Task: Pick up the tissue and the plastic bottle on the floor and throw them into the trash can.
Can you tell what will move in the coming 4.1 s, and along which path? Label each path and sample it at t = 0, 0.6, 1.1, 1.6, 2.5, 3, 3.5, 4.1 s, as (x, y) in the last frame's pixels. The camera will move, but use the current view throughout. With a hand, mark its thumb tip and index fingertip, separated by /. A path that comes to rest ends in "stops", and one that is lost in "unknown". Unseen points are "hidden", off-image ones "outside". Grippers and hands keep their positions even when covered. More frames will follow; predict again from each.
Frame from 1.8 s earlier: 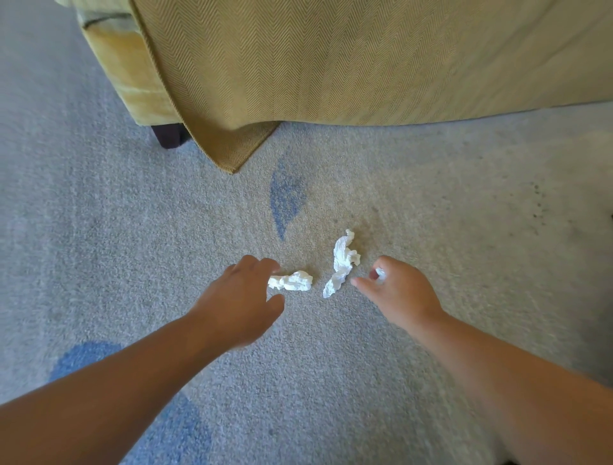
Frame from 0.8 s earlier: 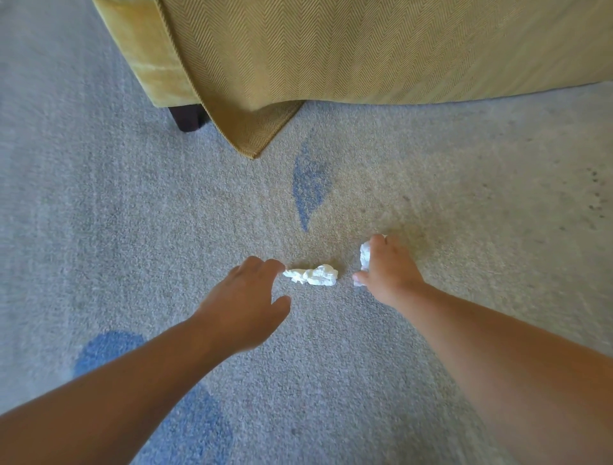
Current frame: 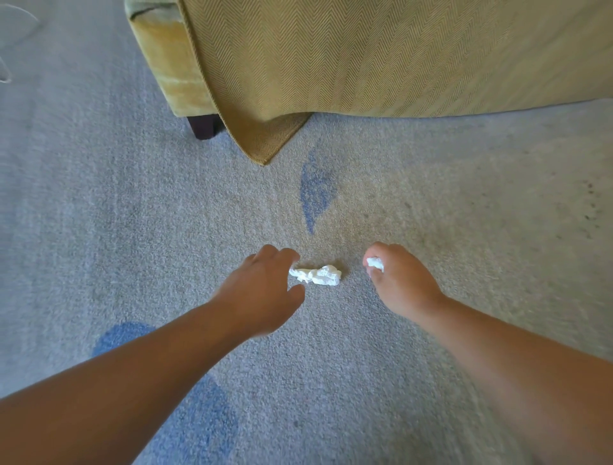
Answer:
crumpled white tissue: (374, 263) (354, 275) hidden hidden (285, 258) (210, 275) (121, 339) (60, 403)
twisted white tissue: (317, 275) (317, 275) (303, 275) (302, 282) hidden hidden hidden hidden
left hand: (307, 277)/(301, 243) (298, 278)/(292, 243) (286, 281)/(281, 249) (281, 281)/(276, 249) (251, 264)/(245, 234) (134, 287)/(128, 249) (9, 419)/outside outside
right hand: (368, 264)/(365, 263) (346, 275)/(336, 254) (326, 290)/(298, 260) (319, 280)/(310, 274) (274, 252)/(275, 263) (215, 283)/(200, 270) (120, 346)/(100, 327) (59, 407)/(36, 393)

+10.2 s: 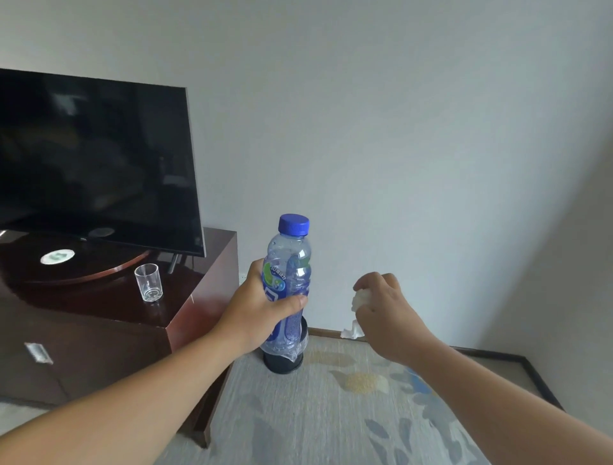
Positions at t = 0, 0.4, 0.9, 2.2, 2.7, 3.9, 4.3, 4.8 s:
crumpled white tissue: (361, 304) (334, 252) (316, 229) (292, 290) (291, 304) hidden hidden hidden
plastic bottle with dark blue cap: (286, 286) (281, 256) (274, 248) (275, 316) (275, 328) (286, 330) stops
left hand: (305, 300)/(286, 269) (305, 244)/(288, 231) (297, 224)/(282, 221) (285, 288)/(273, 283) (284, 306)/(274, 294) (289, 257)/(282, 252) (284, 225)/(276, 218) (274, 209)/(263, 199)
right hand: (367, 299)/(354, 286) (337, 252)/(331, 235) (317, 229)/(312, 222) (293, 290)/(290, 287) (292, 304)/(290, 301) (299, 252)/(296, 248) (294, 219)/(289, 214) (281, 205)/(274, 198)

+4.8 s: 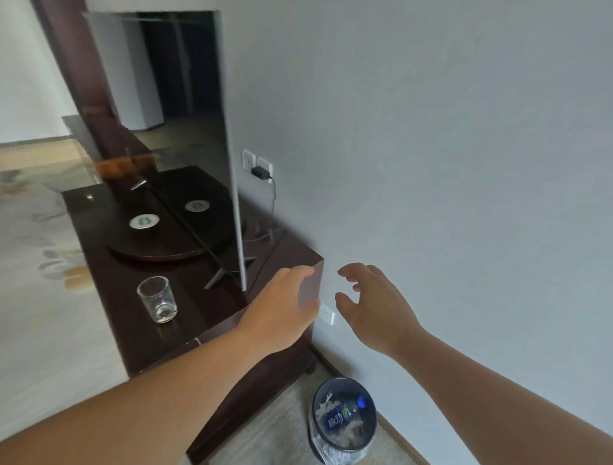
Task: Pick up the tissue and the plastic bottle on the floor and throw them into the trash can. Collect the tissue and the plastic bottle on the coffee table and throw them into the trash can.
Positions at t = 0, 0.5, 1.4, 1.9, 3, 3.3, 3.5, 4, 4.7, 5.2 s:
left hand: (318, 294)/(314, 262) (198, 286)/(188, 248) unknown
right hand: (339, 291)/(337, 267) (234, 276)/(225, 250) unknown

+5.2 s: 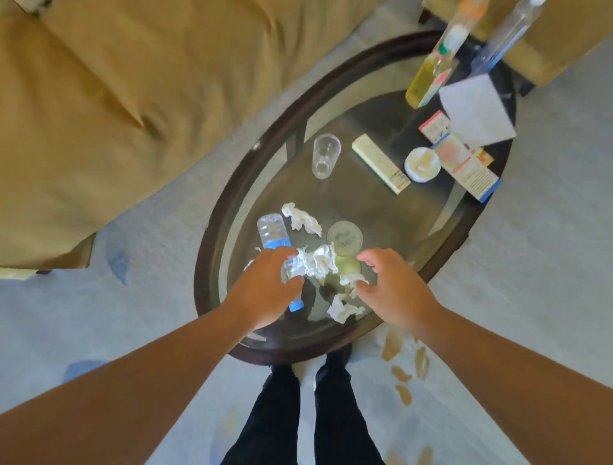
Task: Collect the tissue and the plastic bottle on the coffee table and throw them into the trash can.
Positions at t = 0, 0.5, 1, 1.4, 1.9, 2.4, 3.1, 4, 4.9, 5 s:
small crumpled white tissue: (352, 281) (352, 281) (348, 283) (367, 276) (355, 295) (337, 313) (342, 273) (336, 259) (347, 251) (351, 248)
large crumpled white tissue: (315, 262) (315, 262) (315, 262) (315, 262) (315, 262) (315, 262) (315, 262) (315, 259) (334, 266) (340, 266)
left hand: (299, 271)/(297, 249) (278, 283)/(277, 264) (282, 273)/(284, 254) (279, 274)/(279, 252) (277, 277)/(277, 255) (278, 287)/(277, 266) (270, 269)/(271, 249) (259, 274)/(258, 255) stops
right hand: (355, 277)/(356, 252) (342, 302)/(348, 278) (356, 283)/(346, 276) (377, 273)/(365, 272) (341, 294)/(345, 299) (343, 316)/(334, 302) (337, 259)/(341, 270) (317, 268)/(328, 255) (345, 256)/(343, 248) (352, 253)/(342, 248)

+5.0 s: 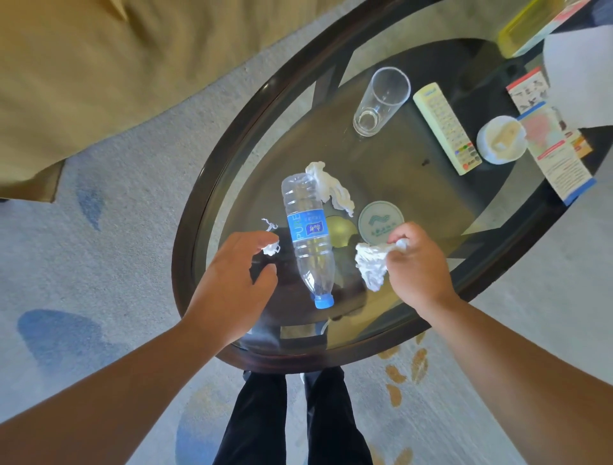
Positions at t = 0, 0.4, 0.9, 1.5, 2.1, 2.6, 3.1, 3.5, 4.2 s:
small crumpled white tissue: (398, 245) (387, 245) (353, 183) (353, 192) (353, 201) (353, 227) (354, 233) (354, 231) (391, 232)
shredded white tissue: (270, 244) (270, 244) (270, 244) (270, 244) (270, 244) (270, 244) (265, 240) (265, 247) (376, 202)
left hand: (270, 263)/(276, 238) (270, 263)/(275, 237) (262, 249)/(266, 223) (248, 248)/(251, 224) (256, 250)/(261, 224) (249, 260)/(247, 238) (271, 243)/(257, 223) (250, 247)/(258, 243) (350, 215)/(360, 211)
right hand: (399, 253)/(388, 244) (385, 234)/(384, 228) (339, 201)/(335, 173) (332, 188)/(325, 178) (345, 194)/(352, 201) (348, 222)/(341, 227) (352, 213)/(344, 219) (353, 213)/(345, 218) (377, 213)/(378, 210)

